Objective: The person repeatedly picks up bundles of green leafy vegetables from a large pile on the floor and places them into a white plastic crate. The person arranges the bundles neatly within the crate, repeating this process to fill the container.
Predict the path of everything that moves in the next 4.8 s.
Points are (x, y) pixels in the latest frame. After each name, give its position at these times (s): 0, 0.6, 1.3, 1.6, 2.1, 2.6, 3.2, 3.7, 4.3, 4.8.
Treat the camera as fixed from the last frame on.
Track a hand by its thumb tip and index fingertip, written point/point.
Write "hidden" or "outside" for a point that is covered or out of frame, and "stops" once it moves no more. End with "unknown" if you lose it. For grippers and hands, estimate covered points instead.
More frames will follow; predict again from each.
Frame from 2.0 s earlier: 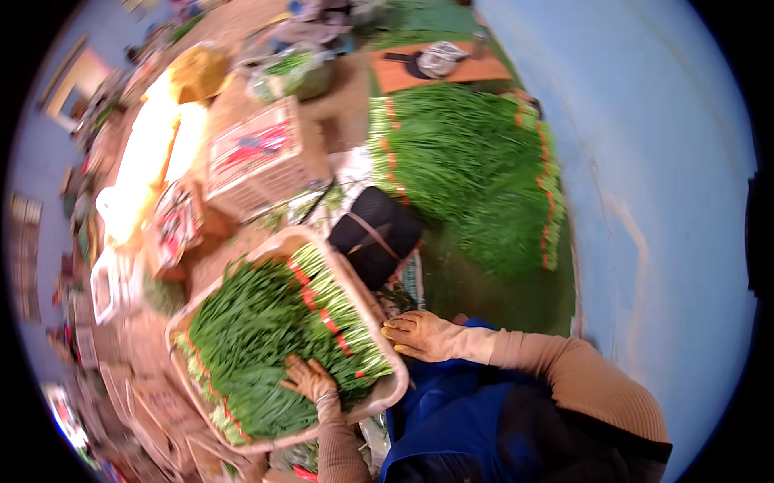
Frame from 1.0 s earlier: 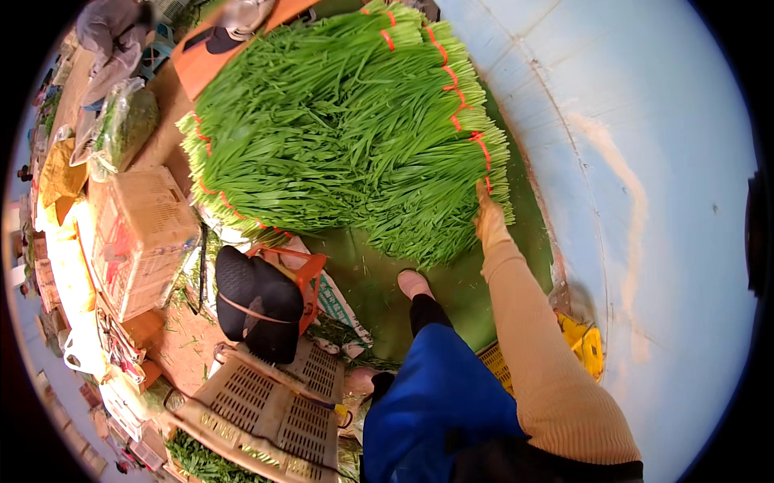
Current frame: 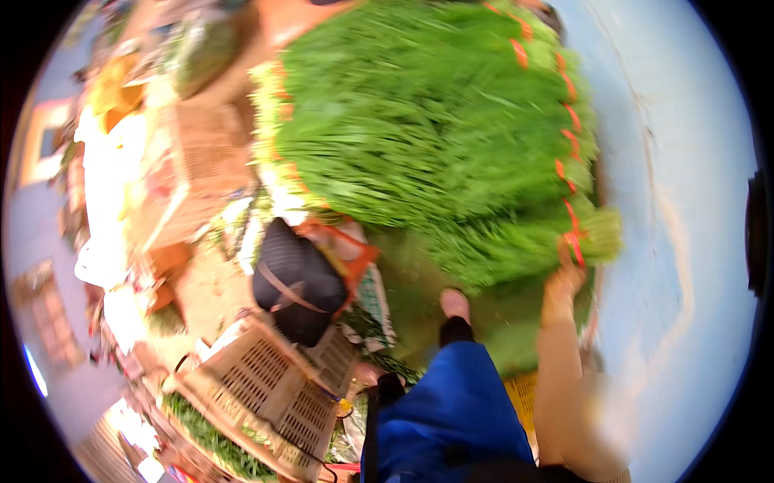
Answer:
chive bundle with red tie: (532, 242) outside outside (203, 475) (179, 423) (181, 402) (177, 416) (177, 409) stops
left hand: (304, 442)/(303, 436) outside/(224, 461) outside/(240, 482) (228, 481)/(225, 469) (185, 445)/(152, 427) (200, 416)/(164, 386) (209, 412)/(184, 390) (210, 415)/(172, 400) (199, 416)/(169, 387) (206, 413)/(167, 393)
right hand: (562, 243)/(577, 237) outside outside (179, 482)/(170, 452) (186, 410)/(194, 392) (182, 395)/(194, 378) (172, 425)/(165, 414) (181, 406)/(180, 385) (195, 392)/(176, 385) (198, 386)/(179, 374)

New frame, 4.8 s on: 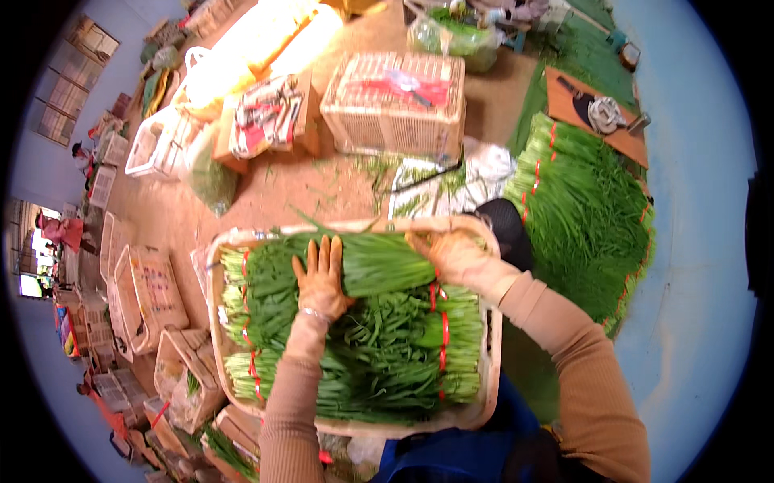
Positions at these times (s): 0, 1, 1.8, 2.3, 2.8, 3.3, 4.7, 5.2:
chive bundle with red tie: hidden (585, 308) (585, 308) (582, 308) (585, 315) (633, 305) (379, 279) (386, 295)
left hand: (359, 299)/(337, 241) (341, 289)/(328, 231) (479, 317)/(448, 301) (490, 308)/(464, 298) (485, 301)/(463, 291) (536, 320)/(540, 292) (373, 329)/(384, 273) (377, 329)/(389, 275)
right hand: (442, 258)/(412, 234) (424, 299)/(421, 260) (615, 319)/(609, 320) (610, 310)/(606, 308) (604, 318)/(606, 317) (640, 313)/(651, 298) (426, 316)/(412, 302) (422, 362)/(430, 318)

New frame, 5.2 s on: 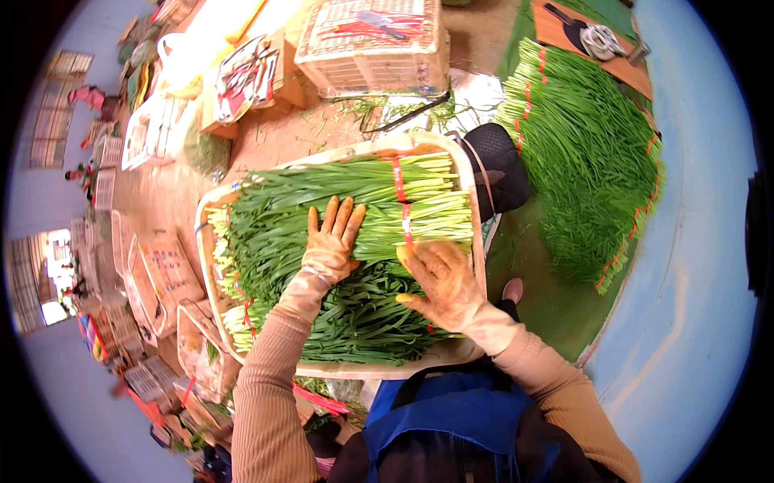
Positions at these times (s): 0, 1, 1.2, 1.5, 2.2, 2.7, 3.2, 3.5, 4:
chive bundle with red tie: (351, 184) (351, 184) (351, 184) (344, 183) (330, 176) (359, 180) stops
left hand: (358, 264)/(361, 205) (359, 263)/(358, 207) (358, 264)/(357, 208) (363, 264)/(362, 208) (364, 249)/(381, 191) (354, 214)/(342, 177) (334, 188)/(332, 172) (320, 184)/(321, 171) (274, 172)/(265, 170)
right hand: (397, 294)/(402, 245) (415, 217)/(412, 193) (408, 230)/(409, 196) (417, 197)/(410, 154) (421, 200)/(402, 146) (393, 258)/(376, 192) (384, 259)/(373, 199) (378, 261)/(364, 197) (460, 249)/(472, 193)

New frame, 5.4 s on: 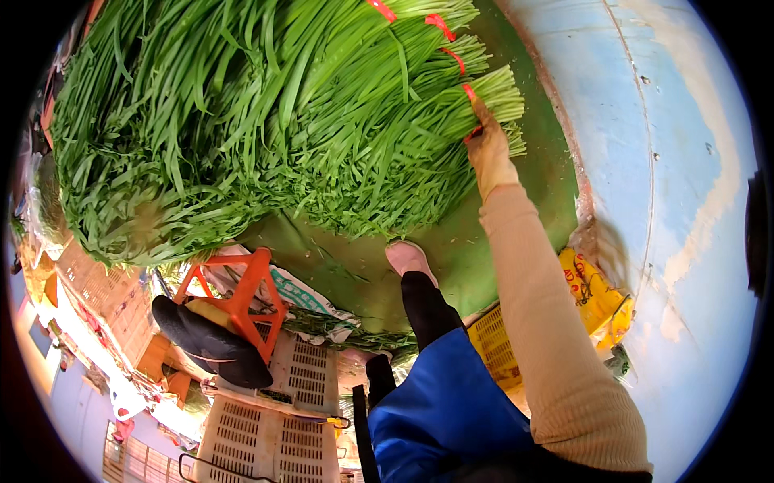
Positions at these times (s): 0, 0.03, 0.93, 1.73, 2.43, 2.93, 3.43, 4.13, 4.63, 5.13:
chive bundle with red tie: (426, 139) (431, 137) (300, 364) (323, 391) hidden hidden outside outside stops
chive bundle with red tie: (435, 181) (435, 181) (435, 181) (483, 196) hidden hidden outside outside stops
left hand: outside outside (305, 421)/(258, 399) (299, 439)/(267, 421) outside unknown
right hand: (478, 100)/(475, 93) (478, 107)/(479, 97) (465, 172)/(463, 157) (498, 188)/(527, 175) unknown

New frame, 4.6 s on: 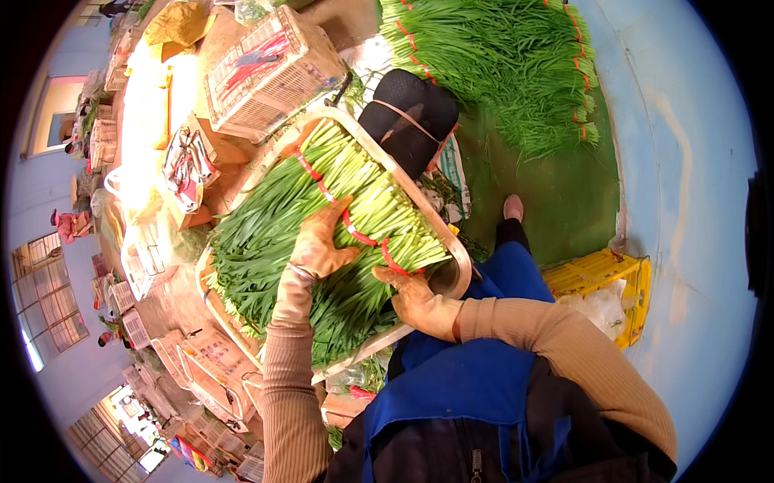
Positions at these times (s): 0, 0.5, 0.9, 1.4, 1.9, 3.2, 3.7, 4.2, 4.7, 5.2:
chive bundle with red tie: (329, 254) (328, 253) (325, 252) (320, 250) (320, 254) (322, 238) (218, 244) (331, 247) (334, 247) (327, 250)
chive bundle with red tie: (360, 287) (363, 288) (365, 282) (364, 272) (365, 275) (370, 282) (356, 289) (362, 286) (369, 283) (372, 281)
left hand: (354, 248)/(348, 196) (353, 248)/(347, 198) (343, 244)/(333, 195) (338, 243)/(327, 198) (338, 251)/(326, 204) (319, 243)/(305, 195) (209, 250)/(194, 199) (352, 237)/(352, 199) (360, 234)/(354, 195) (343, 269)/(309, 246)
right hand: (384, 283)/(378, 273) (392, 285)/(392, 261) (407, 266)/(389, 255) (409, 224)/(392, 229) (398, 232)/(389, 233) (407, 275)/(390, 271) (407, 267)/(398, 254) (402, 256)/(388, 253) (409, 244)/(393, 247) (404, 255)/(402, 252)

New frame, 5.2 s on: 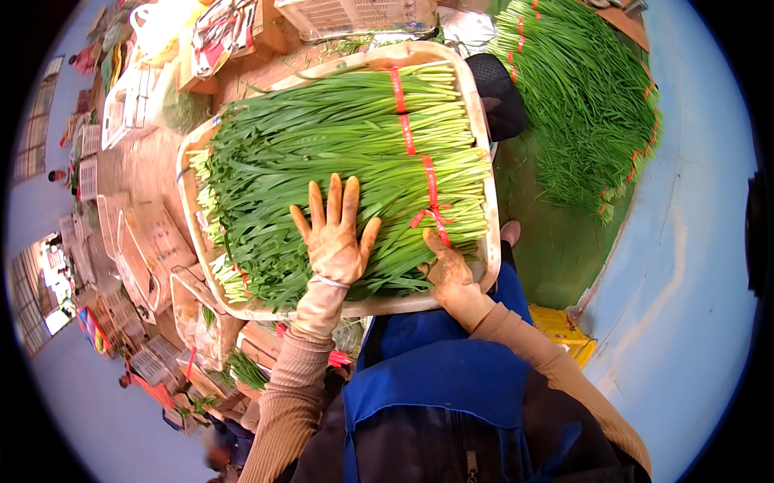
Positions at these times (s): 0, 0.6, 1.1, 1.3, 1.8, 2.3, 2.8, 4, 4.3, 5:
chive bundle with red tie: (369, 193) (372, 194) (355, 203) stops
chive bundle with red tie: hidden hidden hidden hidden (607, 135) (607, 135) (607, 135) (618, 136) (631, 138) (632, 181)
left hand: (372, 221)/(352, 179) (382, 223)/(364, 188) (377, 218)/(360, 184) (330, 195)/(311, 167) (310, 186)/(296, 160) (316, 181)/(296, 155) (578, 210)/(578, 190) (521, 177)/(517, 169) (631, 140)/(624, 107) (674, 178)/(665, 151)
right hand: (434, 235)/(428, 230) (444, 276)/(431, 256) (437, 259)/(407, 195) (441, 261)/(408, 203) (430, 255)/(410, 203) (576, 220)/(576, 214) (608, 231)/(603, 230) (648, 133)/(647, 139) (652, 129)/(664, 134) (710, 168)/(717, 153)

